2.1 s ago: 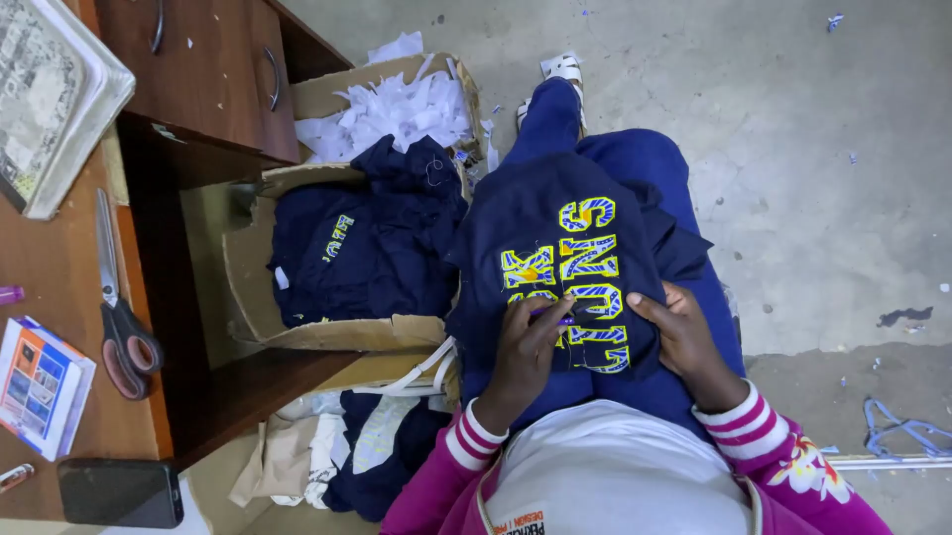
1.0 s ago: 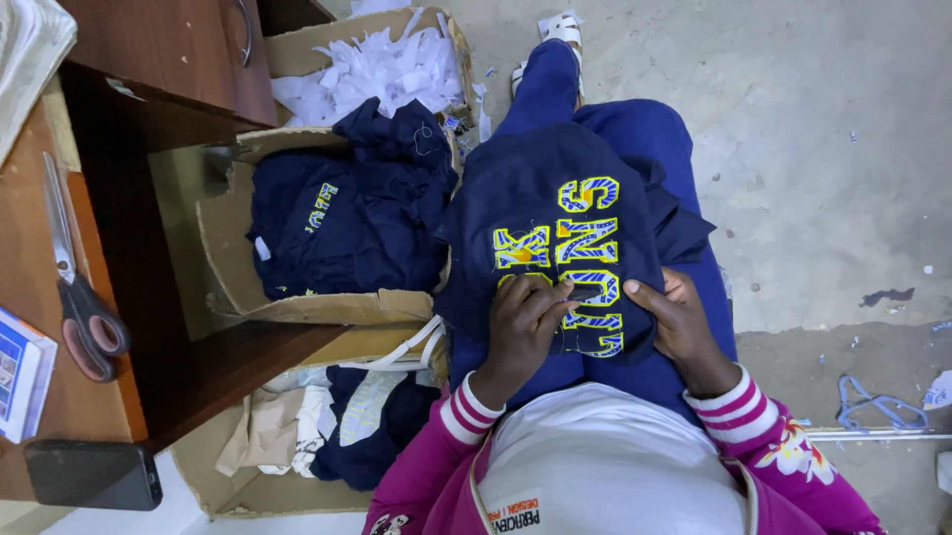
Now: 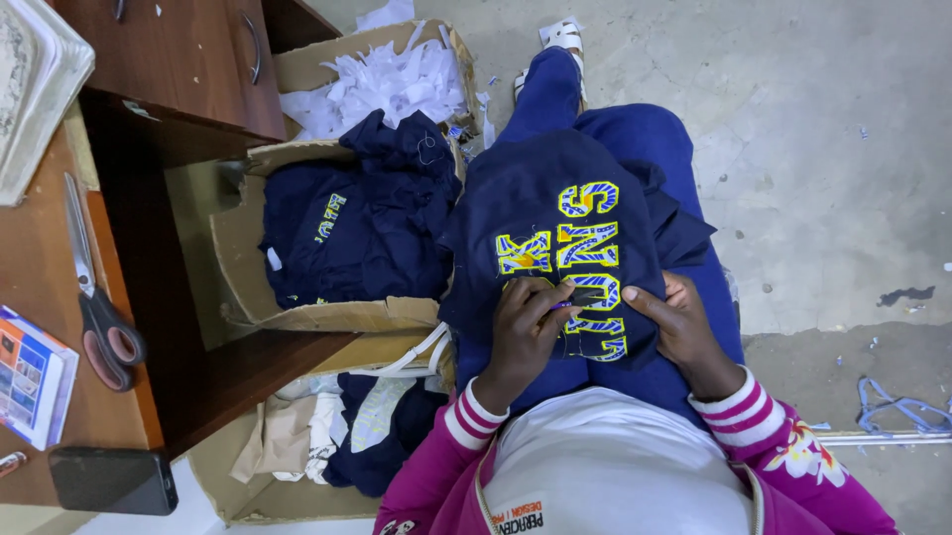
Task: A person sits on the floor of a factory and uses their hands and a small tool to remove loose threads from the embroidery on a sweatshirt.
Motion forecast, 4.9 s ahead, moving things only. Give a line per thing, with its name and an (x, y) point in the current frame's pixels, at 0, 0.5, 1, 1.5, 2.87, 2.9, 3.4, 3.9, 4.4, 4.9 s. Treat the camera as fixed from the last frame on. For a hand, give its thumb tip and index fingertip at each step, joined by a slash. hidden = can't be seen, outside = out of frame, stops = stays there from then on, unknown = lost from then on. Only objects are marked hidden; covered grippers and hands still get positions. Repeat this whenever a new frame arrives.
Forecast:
small purple thread snips: (567, 303) (563, 304) (564, 306) (565, 306) (557, 300) (558, 300) (547, 307) (551, 306) (544, 313) (550, 316)
left hand: (581, 308)/(578, 282) (577, 307)/(574, 283) (577, 311)/(577, 287) (577, 309)/(574, 285) (575, 301)/(571, 275) (575, 301)/(570, 272) (558, 313)/(547, 288) (563, 313)/(555, 289) (561, 317)/(549, 292) (571, 319)/(559, 294)
right hand: (617, 286)/(626, 301) (616, 286)/(623, 301) (613, 287)/(620, 302) (616, 288)/(625, 307) (621, 299)/(611, 278) (622, 301)/(605, 267) (617, 312)/(602, 280) (621, 316)/(602, 274) (626, 316)/(605, 281) (629, 316)/(608, 279)

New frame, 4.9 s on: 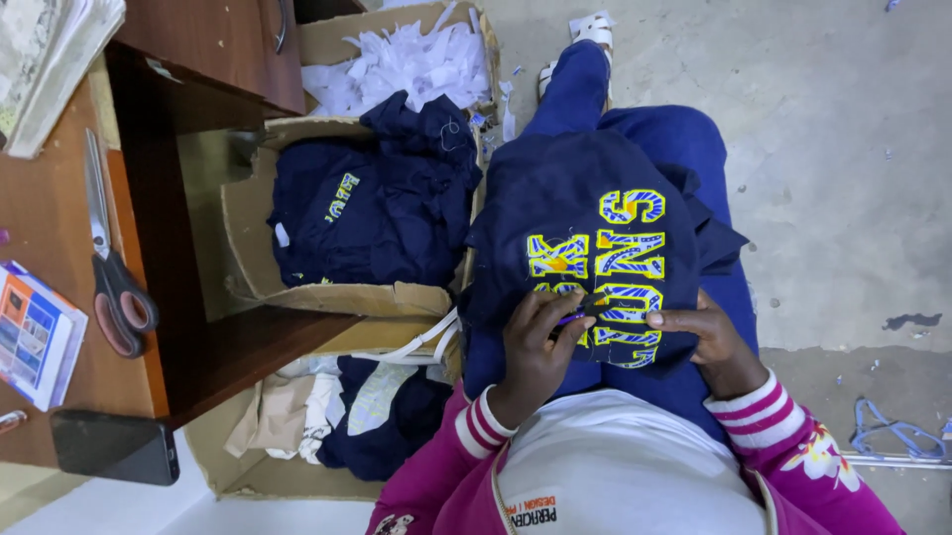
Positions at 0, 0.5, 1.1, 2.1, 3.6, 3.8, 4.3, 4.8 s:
small purple thread snips: (576, 314) (568, 309) (564, 307) (572, 308) (560, 294) (553, 288) (562, 301) (593, 293)
left hand: (596, 318)/(587, 292) (585, 312)/(573, 290) (578, 310)/(570, 287) (584, 312)/(579, 286) (579, 293)/(573, 268) (573, 290)/(562, 260) (591, 303)/(579, 276) (614, 299)/(615, 266)
right hand: (652, 319)/(633, 281) (651, 324)/(634, 287) (656, 329)/(631, 292) (662, 327)/(638, 288) (648, 331)/(626, 298) (652, 335)/(628, 300) (646, 334)/(624, 298) (661, 270)/(658, 265)

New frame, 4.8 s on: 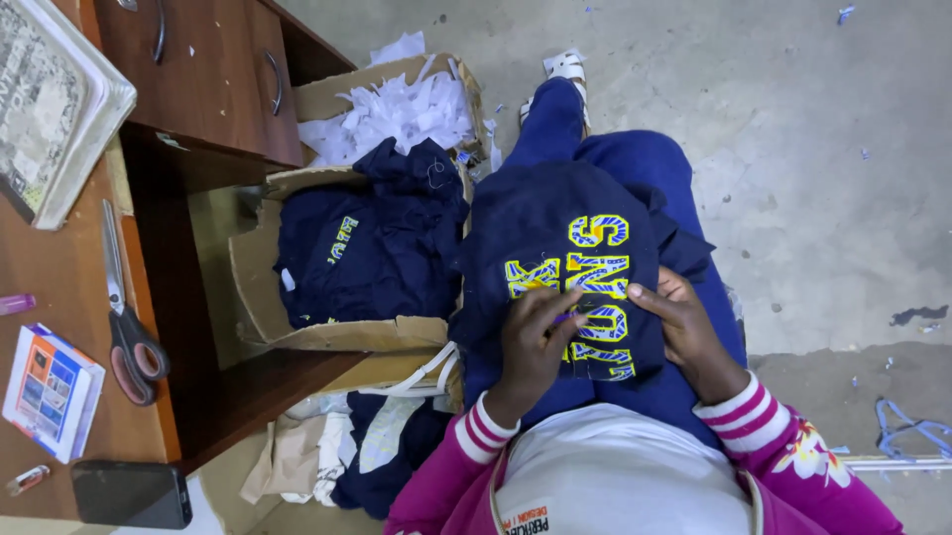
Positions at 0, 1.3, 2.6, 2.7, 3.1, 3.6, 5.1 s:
small purple thread snips: (565, 315) (585, 302) (584, 314) (585, 310) (589, 307) (595, 301) (594, 315)
left hand: (586, 318)/(583, 287) (587, 304)/(592, 278) (591, 320)/(598, 291) (593, 316)/(598, 287) (591, 315)/(602, 290) (594, 311)/(606, 299) (603, 316)/(612, 291)
right hand: (629, 287)/(627, 282) (624, 295)/(624, 291) (630, 292)/(627, 289) (632, 291)/(628, 288) (627, 305)/(619, 295) (622, 314)/(617, 305) (639, 288)/(634, 291)

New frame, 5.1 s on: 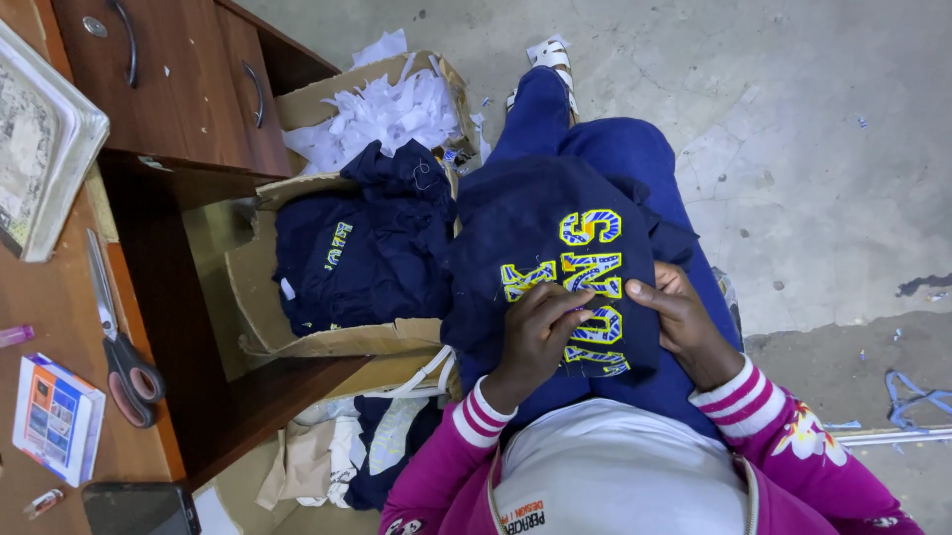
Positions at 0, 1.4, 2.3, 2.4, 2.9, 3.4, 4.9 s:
navy sweatshirt with yellow embroidered letters: (567, 267) (564, 269) (564, 269) (564, 269) (563, 268) (560, 270) (549, 280)
small purple thread snips: (579, 311) (587, 373) (587, 375) (586, 373) (584, 372) (580, 376) (547, 360)
left hand: (588, 311)/(595, 286) (601, 379)/(590, 349) (599, 379)/(585, 352) (598, 375)/(584, 350) (595, 379)/(579, 351) (595, 380)/(581, 349) (550, 364)/(557, 340)
right hand: (622, 282)/(618, 285) (632, 317)/(625, 295) (632, 322)/(629, 306) (630, 322)/(627, 302) (629, 321)/(624, 300) (624, 322)/(618, 309) (608, 336)/(608, 327)

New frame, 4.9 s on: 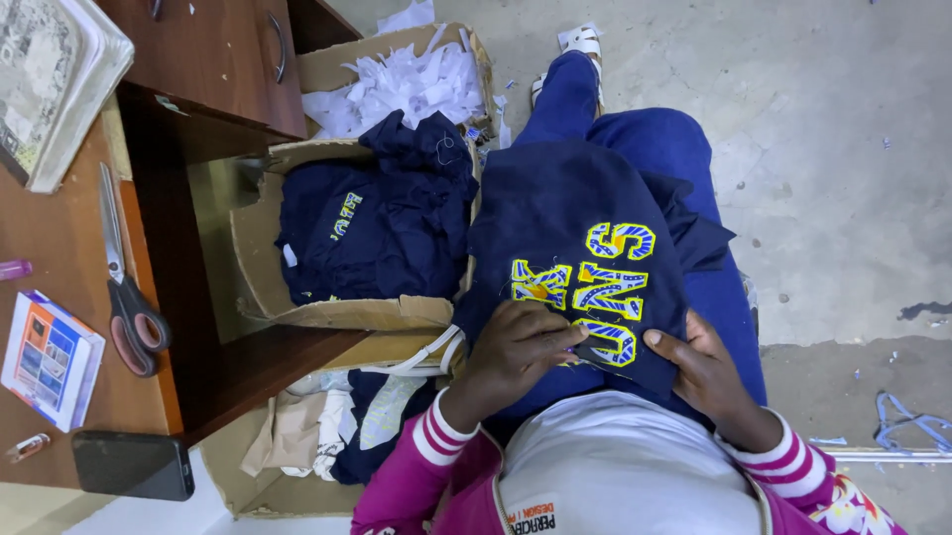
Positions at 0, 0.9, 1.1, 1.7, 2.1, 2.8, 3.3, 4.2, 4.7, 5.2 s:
navy sweatshirt with yellow embroidered letters: (583, 267) (584, 267) (581, 265) (582, 266) (582, 267) (584, 274) (583, 277) (581, 277) (581, 276) (602, 266)
small purple thread snips: (574, 349) (578, 338) (573, 338) (581, 339) (583, 351) (563, 326) (582, 330) (591, 335) (586, 336) (562, 270)
left hand: (577, 354)/(587, 330) (578, 348)/(587, 320) (575, 347)/(584, 318) (575, 344)/(585, 322) (587, 360)/(596, 330) (575, 334)/(572, 304) (584, 338)/(577, 307) (593, 340)/(594, 320) (592, 342)/(589, 314) (563, 295)/(559, 267)
right hand: (640, 331)/(641, 321) (641, 329)/(644, 317) (639, 327)/(640, 311) (639, 332)/(640, 317) (640, 338)/(642, 326) (650, 337)/(640, 304) (627, 359)/(613, 334) (622, 326)/(628, 327) (632, 324)/(635, 329) (673, 305)/(638, 298)

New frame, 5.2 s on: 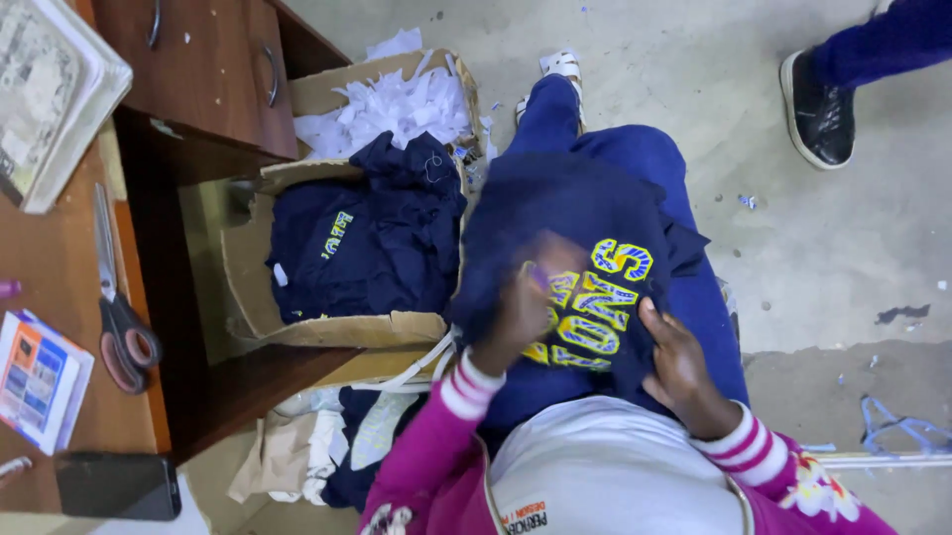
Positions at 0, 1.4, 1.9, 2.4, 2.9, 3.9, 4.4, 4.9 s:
navy sweatshirt with yellow embroidered letters: (576, 270) (573, 290) (572, 293) (570, 292) (571, 291) (563, 290) (565, 291) (573, 292)
small purple thread snips: (538, 276) (575, 336) (565, 329) (559, 325) (561, 324) (584, 346) (593, 338) (589, 333)
left hand: (541, 301)/(535, 273) (576, 346)/(585, 311) (570, 346)/(579, 311) (567, 337)/(578, 312) (571, 336)/(578, 314) (593, 350)/(582, 326) (597, 351)/(589, 322) (589, 349)/(589, 314)
right hand: (645, 305)/(612, 300) (640, 307)/(622, 295) (633, 310)/(615, 296) (636, 333)/(613, 308) (635, 307)/(616, 299) (639, 316)/(622, 315) (638, 324)/(631, 340) (646, 325)/(632, 333)

